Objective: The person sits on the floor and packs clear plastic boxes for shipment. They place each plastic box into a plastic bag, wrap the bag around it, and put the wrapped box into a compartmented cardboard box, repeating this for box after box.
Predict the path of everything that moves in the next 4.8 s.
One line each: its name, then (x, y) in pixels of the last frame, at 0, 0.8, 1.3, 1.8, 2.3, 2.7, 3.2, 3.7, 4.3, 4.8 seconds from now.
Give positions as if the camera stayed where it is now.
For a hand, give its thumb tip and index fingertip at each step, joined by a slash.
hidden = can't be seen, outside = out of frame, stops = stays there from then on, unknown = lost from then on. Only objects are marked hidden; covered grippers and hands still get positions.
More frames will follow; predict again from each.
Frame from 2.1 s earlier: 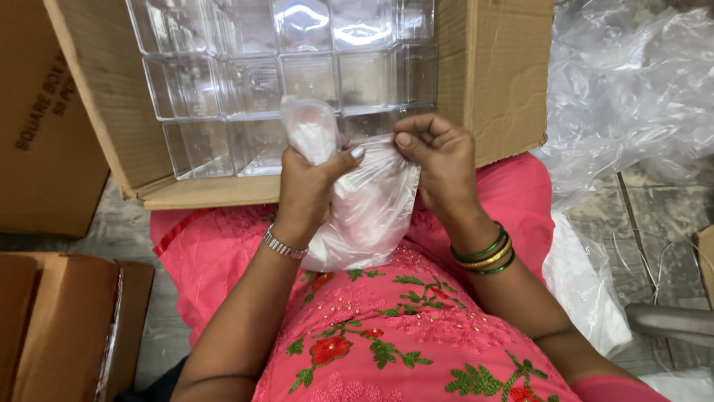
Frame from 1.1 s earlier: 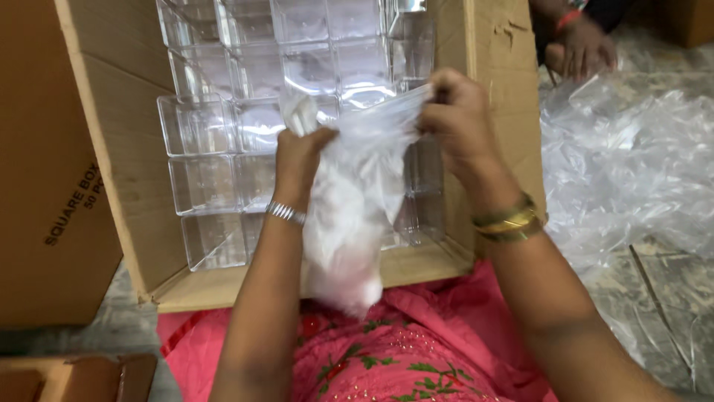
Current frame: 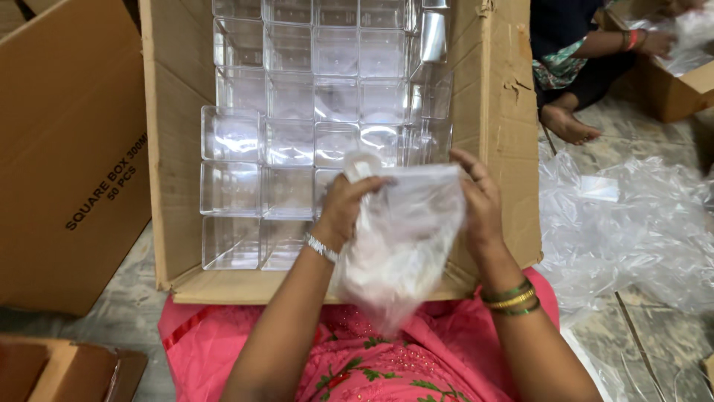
bunch of thin plastic bags: (374, 251) (346, 310) (359, 325) (351, 321) (368, 312) (388, 303) (384, 305) (358, 321) (322, 288) (323, 291)
clear plastic bag: (411, 234) (402, 324) (442, 352) outside (610, 312) hidden hidden hidden hidden hidden
clear square plastic box: (422, 207) (425, 280) (441, 360) (419, 392) (609, 314) hidden hidden hidden hidden hidden
clear plastic bag: hidden hidden hidden hidden hidden hidden (421, 303) (395, 308) (324, 178) (323, 165)
left hand: (382, 184)/(385, 178) (395, 232)/(401, 237) (422, 274)/(411, 275) (401, 267)/(395, 277) (380, 267)/(384, 250) (393, 243)/(397, 240) (406, 265)/(395, 257) (367, 254)/(371, 244) (307, 191)/(298, 195) (318, 193)/(309, 195)
right hand: (458, 178)/(453, 155) (489, 282)/(469, 238) (477, 316)/(436, 279) (499, 304)/(459, 276) (683, 335)/(655, 317) (612, 300)/(602, 312) (453, 272)/(456, 258) (418, 225)/(411, 240) (369, 185)/(363, 167) (376, 182)/(370, 171)

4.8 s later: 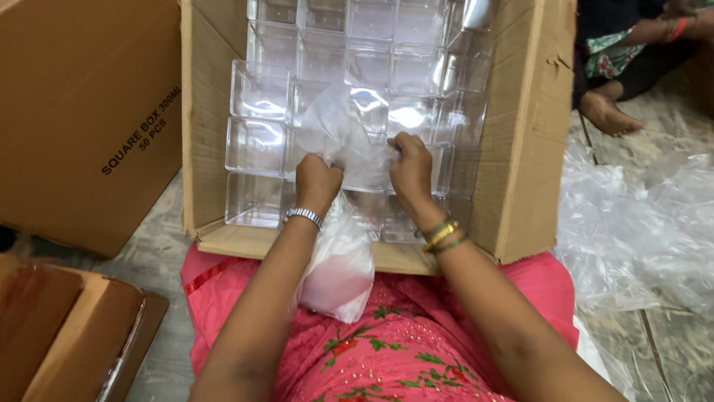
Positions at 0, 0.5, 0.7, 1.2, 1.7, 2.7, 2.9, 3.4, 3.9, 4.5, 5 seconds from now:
bunch of thin plastic bags: (337, 259) (335, 242) (332, 243) (367, 279) (385, 292) (370, 310) (374, 308) (373, 311) (371, 311) (373, 314) (372, 319)
clear plastic bag: (346, 134) (357, 133) (362, 141) (446, 201) (503, 267) (438, 231) (442, 230) (441, 225) (445, 229) (439, 226) (437, 230)
clear square plastic box: (363, 165) (363, 161) (376, 171) (436, 224) (473, 275) (428, 261) (433, 263) (431, 263) (437, 258) (433, 260) (428, 268)
left hand: (339, 162)/(329, 163) (332, 139)/(331, 142) (333, 144)/(340, 146) (404, 196)/(397, 199) (437, 225)/(438, 217) (426, 245)/(426, 208) (424, 241)/(430, 210) (425, 251)/(427, 206) (431, 258)/(405, 200) (431, 268)/(430, 199) (430, 261)/(430, 196)
right hand: (398, 155)/(393, 144) (392, 146)/(391, 137) (408, 143)/(407, 135) (433, 209)/(422, 202) (458, 249)/(440, 244) (462, 237)/(451, 211) (465, 255)/(474, 211) (449, 275)/(470, 185) (435, 280)/(469, 211) (444, 279)/(467, 210) (440, 282)/(460, 218)

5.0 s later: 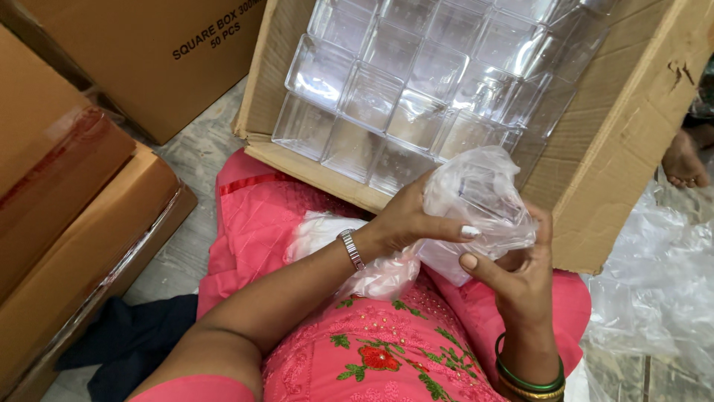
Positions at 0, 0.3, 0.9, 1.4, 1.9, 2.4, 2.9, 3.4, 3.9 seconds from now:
bunch of thin plastic bags: (388, 271) (387, 275) (386, 210) (392, 215) (405, 213) (409, 225) (396, 235) (411, 241) (407, 246)
clear plastic bag: (480, 207) (470, 210) (668, 304) (660, 401) hidden hidden hidden hidden hidden
clear square plastic box: (469, 232) (461, 237) (662, 304) (655, 399) hidden hidden hidden hidden hidden
left hand: (466, 232)/(484, 171) (459, 227)/(478, 186) (409, 154)/(410, 132) (388, 130)/(401, 131) (415, 127)/(427, 108) (377, 138)/(410, 127) (421, 167)/(425, 147) (437, 192)/(437, 173) (434, 194)/(422, 167)
right hand: (466, 258)/(507, 203) (473, 271)/(506, 194) (679, 323)/(674, 315) outside (640, 324)/(667, 339) (441, 217)/(421, 218) (451, 217)/(419, 222) (456, 193)/(459, 190) (486, 194)/(492, 190)

